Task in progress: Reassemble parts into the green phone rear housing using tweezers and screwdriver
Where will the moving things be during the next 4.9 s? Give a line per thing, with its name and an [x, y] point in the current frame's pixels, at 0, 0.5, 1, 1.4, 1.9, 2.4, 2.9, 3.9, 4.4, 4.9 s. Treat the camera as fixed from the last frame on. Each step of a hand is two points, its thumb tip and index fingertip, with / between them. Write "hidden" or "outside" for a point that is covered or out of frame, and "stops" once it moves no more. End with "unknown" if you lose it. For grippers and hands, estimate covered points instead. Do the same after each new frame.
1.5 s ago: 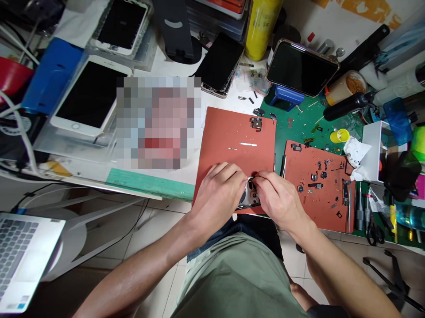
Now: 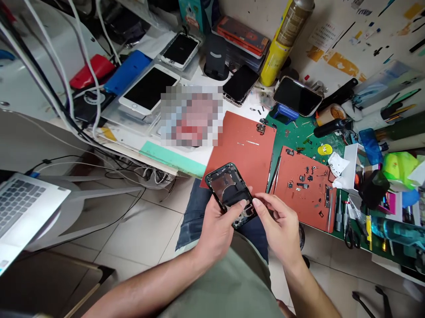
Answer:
green phone rear housing: [231, 193] [235, 195] [237, 193] [238, 193] [238, 194] [237, 190] [237, 189] [239, 186] stops
left hand: [248, 199]/[241, 188] [252, 200]/[242, 191] [255, 198]/[246, 191] [251, 194]/[244, 191] [253, 196]/[245, 190] [254, 190]/[246, 185] [252, 188]/[244, 184] [257, 190]/[249, 183] [237, 184]/[252, 183] [257, 193]/[252, 183]
right hand: [256, 202]/[252, 199] [257, 201]/[252, 201] [258, 203]/[253, 201] [259, 203]/[253, 202] [258, 202]/[253, 200] [262, 204]/[257, 199] [262, 206]/[255, 201] [264, 208]/[259, 195] [263, 208]/[255, 197] [261, 196]/[255, 197]

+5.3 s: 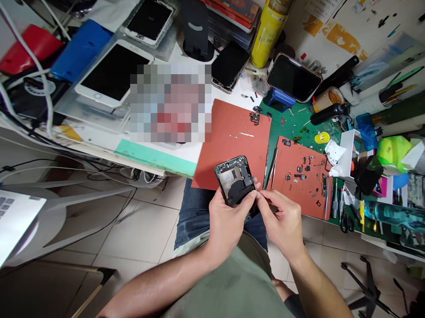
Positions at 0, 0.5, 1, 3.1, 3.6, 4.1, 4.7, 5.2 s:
green phone rear housing: [237, 186] [238, 186] [235, 181] hidden [234, 173] [233, 174] [236, 172] [238, 171]
silver screwdriver with red cap: [341, 202] [341, 202] [341, 202] [341, 202] [347, 199] [344, 188] [278, 139] [280, 153]
left hand: [259, 190]/[249, 181] [260, 189]/[251, 179] [212, 190]/[217, 165] unknown
right hand: [258, 195]/[252, 197] [260, 195]/[252, 195] [254, 169]/[249, 173] [353, 221]/[344, 216] [340, 200]/[339, 208] [327, 180]/[364, 166] [272, 140]/[285, 125] [274, 153]/[289, 139]

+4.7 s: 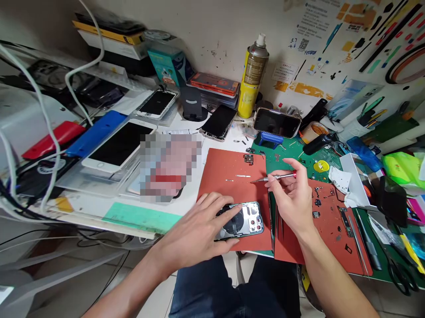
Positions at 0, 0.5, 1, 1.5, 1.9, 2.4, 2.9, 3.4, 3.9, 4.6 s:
silver screwdriver with red cap: [277, 178] [282, 194] [263, 220] [262, 223] [262, 225] [300, 243] [277, 240] [274, 235] [273, 233] [268, 234]
left hand: [233, 235]/[243, 211] [236, 227]/[244, 211] [235, 223]/[243, 211] [233, 221]/[244, 209] [234, 222]/[244, 210] [239, 241]/[244, 212] [240, 236]/[245, 208] [235, 230]/[247, 216] [234, 229]/[247, 220] [238, 229]/[245, 221]
right hand: [270, 179]/[281, 162] [275, 195]/[288, 177] [263, 222]/[276, 202] [261, 226]/[276, 207] [258, 229]/[273, 205] [291, 237]/[314, 232] [263, 239]/[287, 237] [262, 232]/[279, 229] [261, 229]/[279, 225] [260, 225]/[265, 230]

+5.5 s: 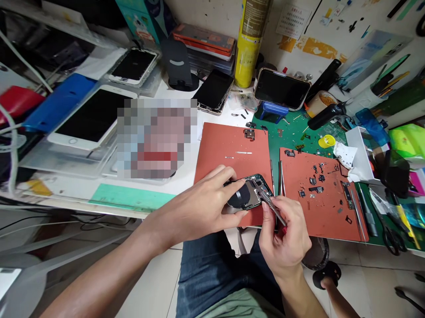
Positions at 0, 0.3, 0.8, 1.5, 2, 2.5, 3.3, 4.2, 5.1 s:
silver screwdriver with red cap: [274, 208] [271, 209] [275, 210] [283, 213] [272, 174] [277, 202] [275, 204] [276, 205] [277, 216]
left hand: [241, 208]/[247, 198] [241, 209]/[246, 198] [242, 208]/[248, 196] [243, 211]/[248, 192] [248, 212]/[247, 188] [243, 199]/[248, 185] [238, 197]/[249, 189] [231, 197]/[249, 188] [246, 214]/[249, 186]
right hand: [268, 206]/[269, 202] [266, 207]/[264, 205] [268, 201]/[271, 199] [276, 200]/[284, 198] [269, 170]/[276, 163] [279, 196]/[286, 191] [273, 197]/[280, 192] [269, 204]/[276, 192] [266, 213]/[280, 205]

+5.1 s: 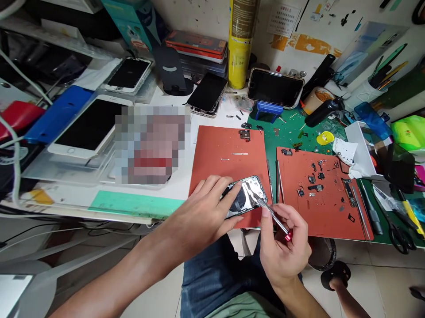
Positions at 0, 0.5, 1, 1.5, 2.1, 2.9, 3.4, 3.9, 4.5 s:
silver screwdriver with red cap: [274, 216] [269, 213] [268, 211] [265, 213] [263, 211] [265, 214] [266, 213] [266, 212] [272, 214]
left hand: [243, 215]/[245, 187] [244, 212]/[247, 193] [245, 212]/[247, 192] [241, 213]/[248, 194] [242, 214]/[246, 196] [242, 213]/[247, 194] [241, 211]/[247, 195] [241, 211]/[247, 195] [244, 212]/[246, 189]
right hand: [263, 214]/[277, 206] [259, 211]/[272, 204] [260, 208]/[272, 202] [258, 208]/[261, 204] [256, 206]/[259, 205] [260, 204]/[264, 202] [260, 204]/[265, 198] [261, 203]/[265, 197] [266, 203]/[273, 199]

